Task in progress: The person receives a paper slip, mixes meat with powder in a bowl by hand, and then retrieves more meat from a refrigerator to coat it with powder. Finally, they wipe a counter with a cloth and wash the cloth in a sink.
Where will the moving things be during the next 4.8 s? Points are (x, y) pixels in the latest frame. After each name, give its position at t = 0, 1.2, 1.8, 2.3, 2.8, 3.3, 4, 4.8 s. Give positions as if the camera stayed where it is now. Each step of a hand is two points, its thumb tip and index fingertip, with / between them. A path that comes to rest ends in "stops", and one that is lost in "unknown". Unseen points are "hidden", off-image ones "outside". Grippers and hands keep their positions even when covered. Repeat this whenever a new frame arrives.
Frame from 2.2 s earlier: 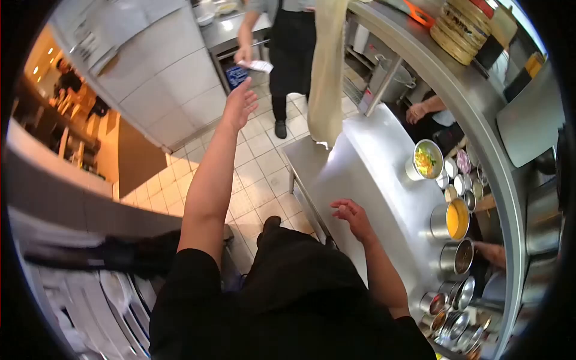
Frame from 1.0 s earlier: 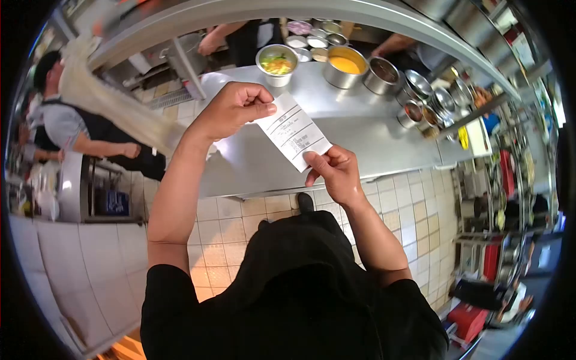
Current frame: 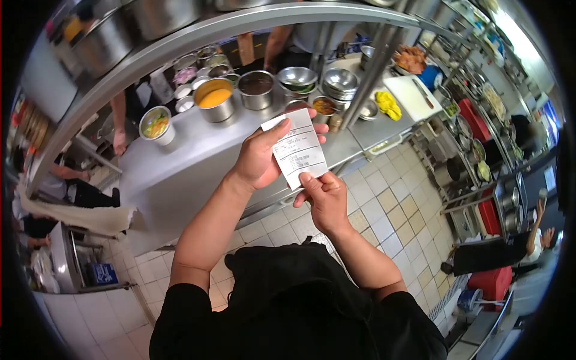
white printed paper slip: (296, 148) (401, 40) (397, 35) (392, 34) (392, 34) (392, 34) hidden hidden
left hand: (287, 118)/(314, 112) (394, 38)/(386, 48) (396, 25)/(388, 33) (389, 40)/(372, 35) (444, 139)/(439, 137) (434, 115)/(428, 113) (454, 96)/(451, 95) (474, 88)/(471, 88)
right hand: (306, 174)/(298, 171) (411, 115)/(405, 115) (453, 167)/(450, 168) (468, 165)/(465, 167) (461, 149)/(459, 149) (455, 131)/(451, 128) (490, 102)/(489, 99) (469, 79)/(466, 75)

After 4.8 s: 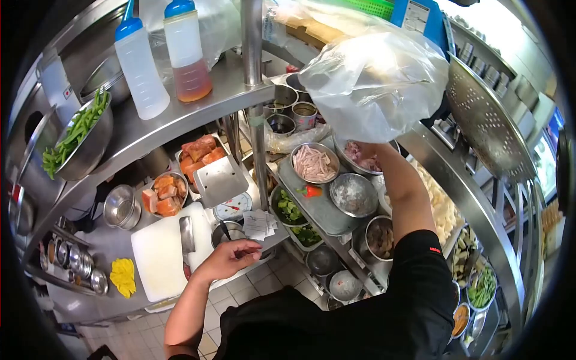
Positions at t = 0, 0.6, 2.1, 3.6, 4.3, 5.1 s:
small steel bowl dusted with powder: (353, 195) (353, 195) (345, 196) (213, 177) stops
portion of raw pink meat pieces: hidden hidden (344, 196) (214, 182) stops
left hand: (258, 257)/(261, 249) (340, 207)/(332, 210) (328, 202)/(327, 206) (193, 188)/(200, 195) (202, 190)/(204, 195) (193, 186)/(201, 194)
right hand: (354, 159)/(352, 146) (355, 152)/(352, 143) (355, 202)/(334, 198) (299, 162)/(296, 152) (205, 156)/(200, 154) (198, 167)/(195, 165)

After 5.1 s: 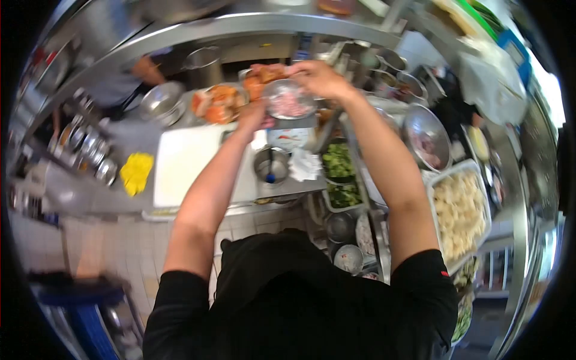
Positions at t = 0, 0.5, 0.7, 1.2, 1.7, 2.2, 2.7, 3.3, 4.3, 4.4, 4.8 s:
left hand: (266, 98)/(268, 110) (233, 96)/(236, 110) (239, 96)/(242, 110) (250, 96)/(252, 106) (256, 92)/(255, 102) (265, 99)/(263, 104) (267, 103)/(264, 107) stops
right hand: (292, 76)/(287, 75) (421, 130)/(420, 126) (407, 137)/(409, 129) (429, 125)/(426, 124) (416, 113)/(407, 103) (297, 85)/(297, 78) (336, 87)/(330, 82) (349, 105)/(345, 97) (350, 113)/(347, 102) stops

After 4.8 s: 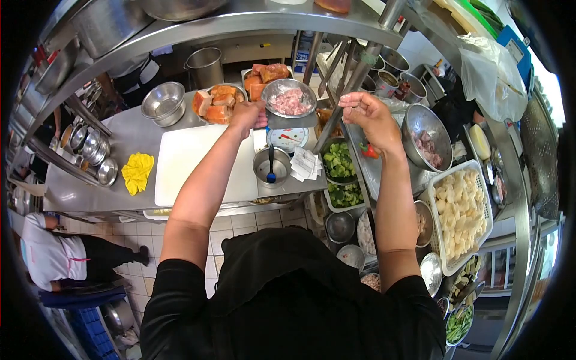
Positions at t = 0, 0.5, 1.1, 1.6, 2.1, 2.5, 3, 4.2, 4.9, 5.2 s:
small steel bowl dusted with powder: (289, 98) (285, 113) (206, 191) (163, 273) (200, 308) (198, 285) (170, 259) (133, 275) (153, 288) (156, 295)
portion of raw pink meat pieces: (289, 102) (283, 117) (202, 197) (164, 272) (202, 307) (199, 284) (170, 261) (133, 277) (152, 293) (158, 293)
left hand: (264, 102)/(263, 109) (265, 117)/(260, 121) (187, 205)/(180, 211) (160, 290)/(160, 291) (203, 322)/(202, 324) (198, 298)/(197, 300) (165, 274)/(166, 276) (131, 294)/(131, 300) (150, 304)/(152, 312) (153, 309)/(154, 317)
right hand: (347, 112)/(344, 100) (285, 126)/(282, 98) (196, 205)/(185, 194) (212, 230)/(208, 227) (209, 198)/(212, 189) (219, 195)/(219, 187) (155, 254)/(153, 249) (140, 286)/(121, 270) (152, 303)/(133, 293) (163, 297)/(148, 290)

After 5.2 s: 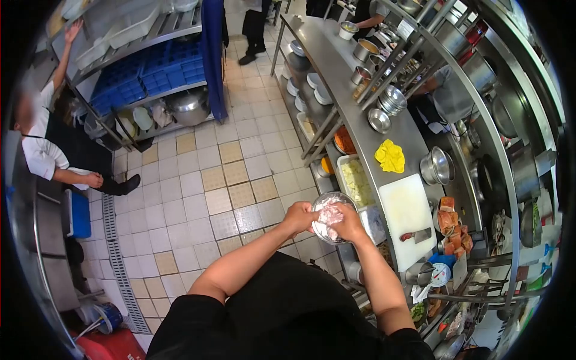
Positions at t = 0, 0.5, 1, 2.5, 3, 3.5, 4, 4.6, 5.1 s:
small steel bowl dusted with powder: (334, 217) (347, 192) (367, 168) (411, 143) stops
portion of raw pink meat pieces: (331, 217) (344, 194) (367, 168) (410, 143) (410, 143) (410, 143) hidden hidden hidden
left hand: (318, 215)/(309, 217) (330, 192)/(324, 193) (353, 164)/(346, 163) (412, 158)/(413, 163) (418, 177)/(418, 182) (368, 322)/(365, 321) (345, 340)/(345, 335) (349, 337)/(350, 334) (351, 335)/(352, 331)
right hand: (331, 224)/(333, 205) (359, 189)/(357, 180) (410, 173)/(409, 170) (267, 308)/(266, 307) (298, 354)/(295, 355) (351, 359)/outside (355, 354)/(363, 358) (360, 345)/(371, 347) (365, 354)/(372, 357)

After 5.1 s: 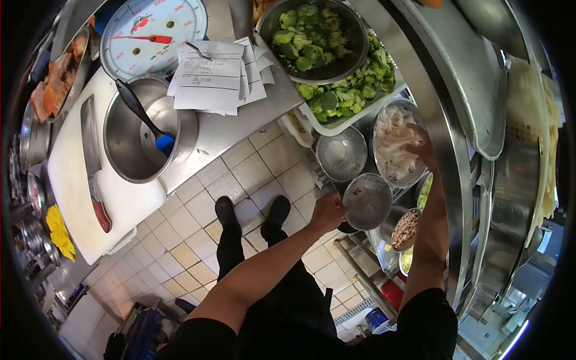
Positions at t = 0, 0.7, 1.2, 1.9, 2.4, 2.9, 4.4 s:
right hand: (401, 152)/(409, 126) (409, 144)/(408, 137) (395, 124)/(399, 120) (394, 126)/(401, 118) (388, 157)/(398, 135) (408, 147)/(410, 130) (402, 143)/(406, 132)

